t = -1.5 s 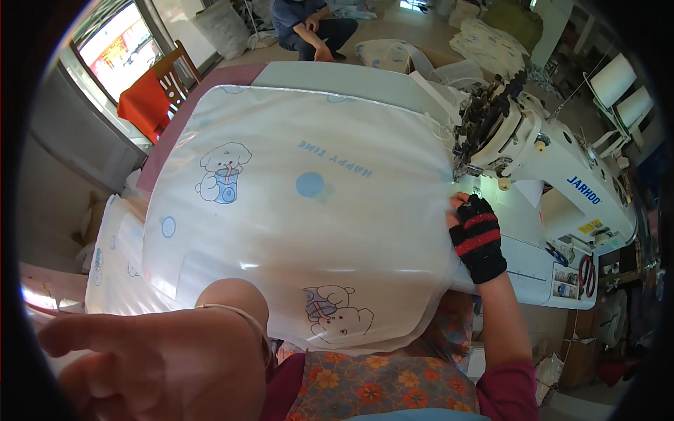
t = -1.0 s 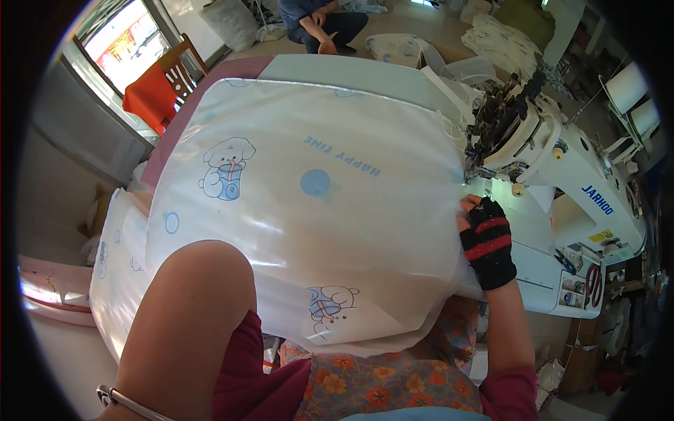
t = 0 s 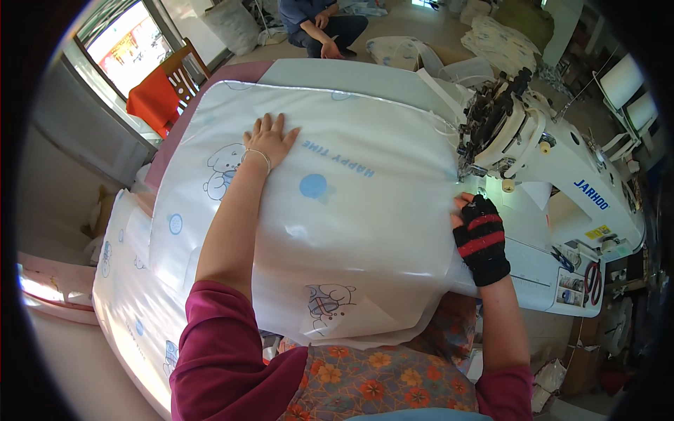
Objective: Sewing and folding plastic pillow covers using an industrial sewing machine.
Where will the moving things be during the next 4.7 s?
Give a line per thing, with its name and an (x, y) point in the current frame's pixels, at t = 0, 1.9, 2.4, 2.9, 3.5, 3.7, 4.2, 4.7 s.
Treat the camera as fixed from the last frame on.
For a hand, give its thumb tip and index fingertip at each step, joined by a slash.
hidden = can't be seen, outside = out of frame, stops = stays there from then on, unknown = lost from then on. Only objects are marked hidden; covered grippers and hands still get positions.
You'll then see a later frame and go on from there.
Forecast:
translucent plastic pillow cover with puppy print: (310, 210) (301, 216) (300, 217) (312, 221) (321, 230) (321, 225) (331, 200) (341, 195)
right hand: (458, 221)/(458, 202) (432, 281)/(436, 255) (431, 282)/(436, 256) (437, 298)/(443, 274) (393, 320)/(398, 293) (394, 327)/(394, 305) (402, 313)/(404, 294) (423, 302)/(428, 285)

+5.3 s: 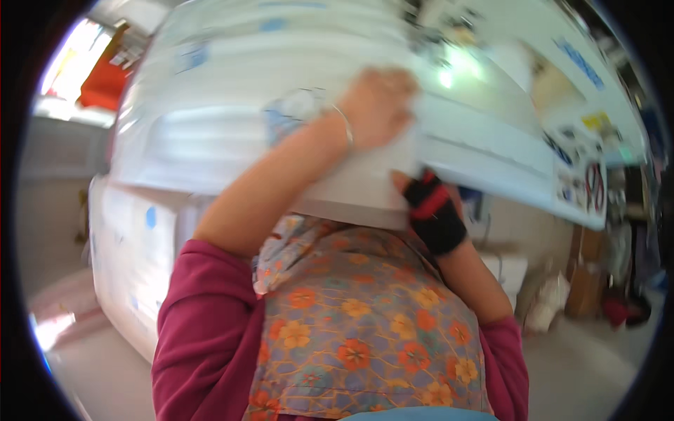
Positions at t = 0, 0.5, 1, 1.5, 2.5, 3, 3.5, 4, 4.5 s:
translucent plastic pillow cover with puppy print: (263, 68) (229, 94) (243, 89) (274, 70) (270, 91) (274, 93) (275, 93) (269, 74) (278, 46)
left hand: (407, 123)/(416, 96) (133, 173)/(148, 153) (123, 164)/(119, 157) (150, 126)/(140, 118) (378, 211)/(399, 161) (372, 206)/(398, 166) (380, 195)/(399, 170) (405, 106)/(407, 72) (404, 123)/(409, 88)
right hand: (393, 178)/(395, 167) (432, 168)/(424, 148) (424, 172)/(420, 156) (382, 137)/(378, 102) (418, 192)/(412, 176) (414, 192)/(409, 172) (430, 179)/(420, 169) (420, 186)/(410, 175) (418, 163)/(410, 140)

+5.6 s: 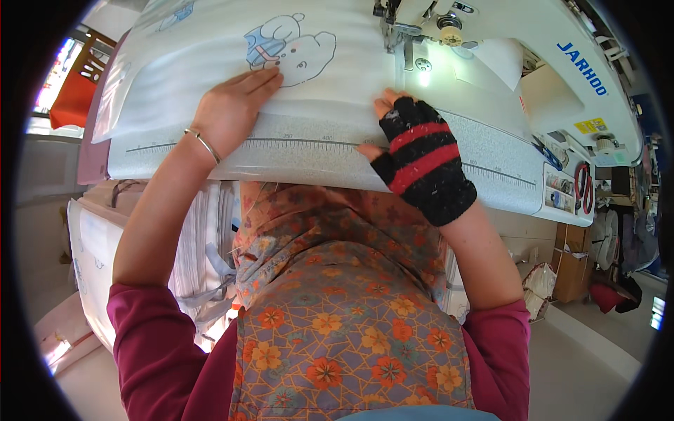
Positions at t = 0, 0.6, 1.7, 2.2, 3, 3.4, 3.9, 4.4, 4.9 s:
translucent plastic pillow cover with puppy print: (242, 26) (221, 24) (201, 144) (202, 191) (206, 192) (209, 173) (219, 132) (220, 106) (221, 99)
left hand: (250, 97)/(276, 77) (256, 68)/(272, 46) (360, 77)/(383, 53) (375, 81)/(384, 55) (367, 97)/(381, 80) (363, 90)/(381, 78) (358, 76)/(379, 65) (360, 63)/(378, 52) (357, 59)/(378, 47)
right hand: (368, 149)/(382, 105) (368, 109)/(381, 69) (286, 208)/(276, 204) (342, 240)/(336, 211) (356, 260)/(352, 228) (359, 225)/(355, 205) (351, 223)/(348, 205) (345, 221)/(339, 206) (348, 223)/(341, 201)

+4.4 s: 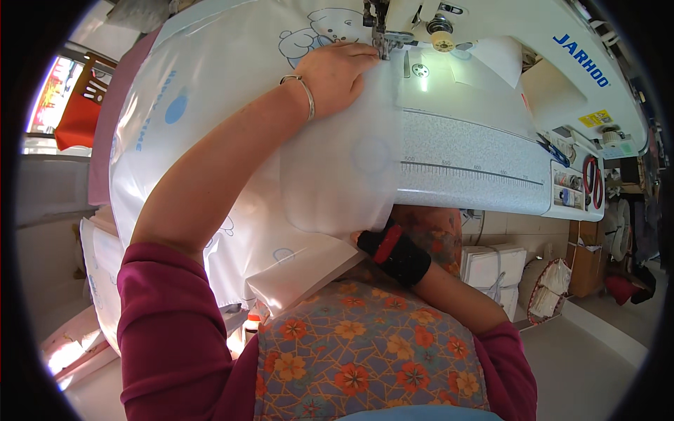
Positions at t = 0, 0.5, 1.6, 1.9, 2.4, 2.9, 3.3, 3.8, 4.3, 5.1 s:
translucent plastic pillow cover with puppy print: (221, 126) (221, 120) (422, 223) (425, 211) (421, 186) (380, 180) (340, 155) (337, 148) (322, 125) (309, 108)
left hand: (356, 73)/(373, 60) (353, 69)/(373, 55) (385, 114)/(372, 74) (379, 100)/(370, 68) (359, 61)/(355, 37) (310, 120)/(315, 79) (297, 75)/(320, 45) (186, 228)/(174, 209) (120, 139)/(124, 135) (249, 120)/(232, 87)
right hand: (353, 232)/(347, 217) (355, 234)/(348, 213) (430, 138)/(404, 117) (428, 129)/(405, 109) (419, 102)/(397, 89) (414, 99)/(405, 82) (410, 98)/(391, 75) (411, 102)/(388, 70) (415, 108)/(388, 86) (409, 105)/(385, 86)

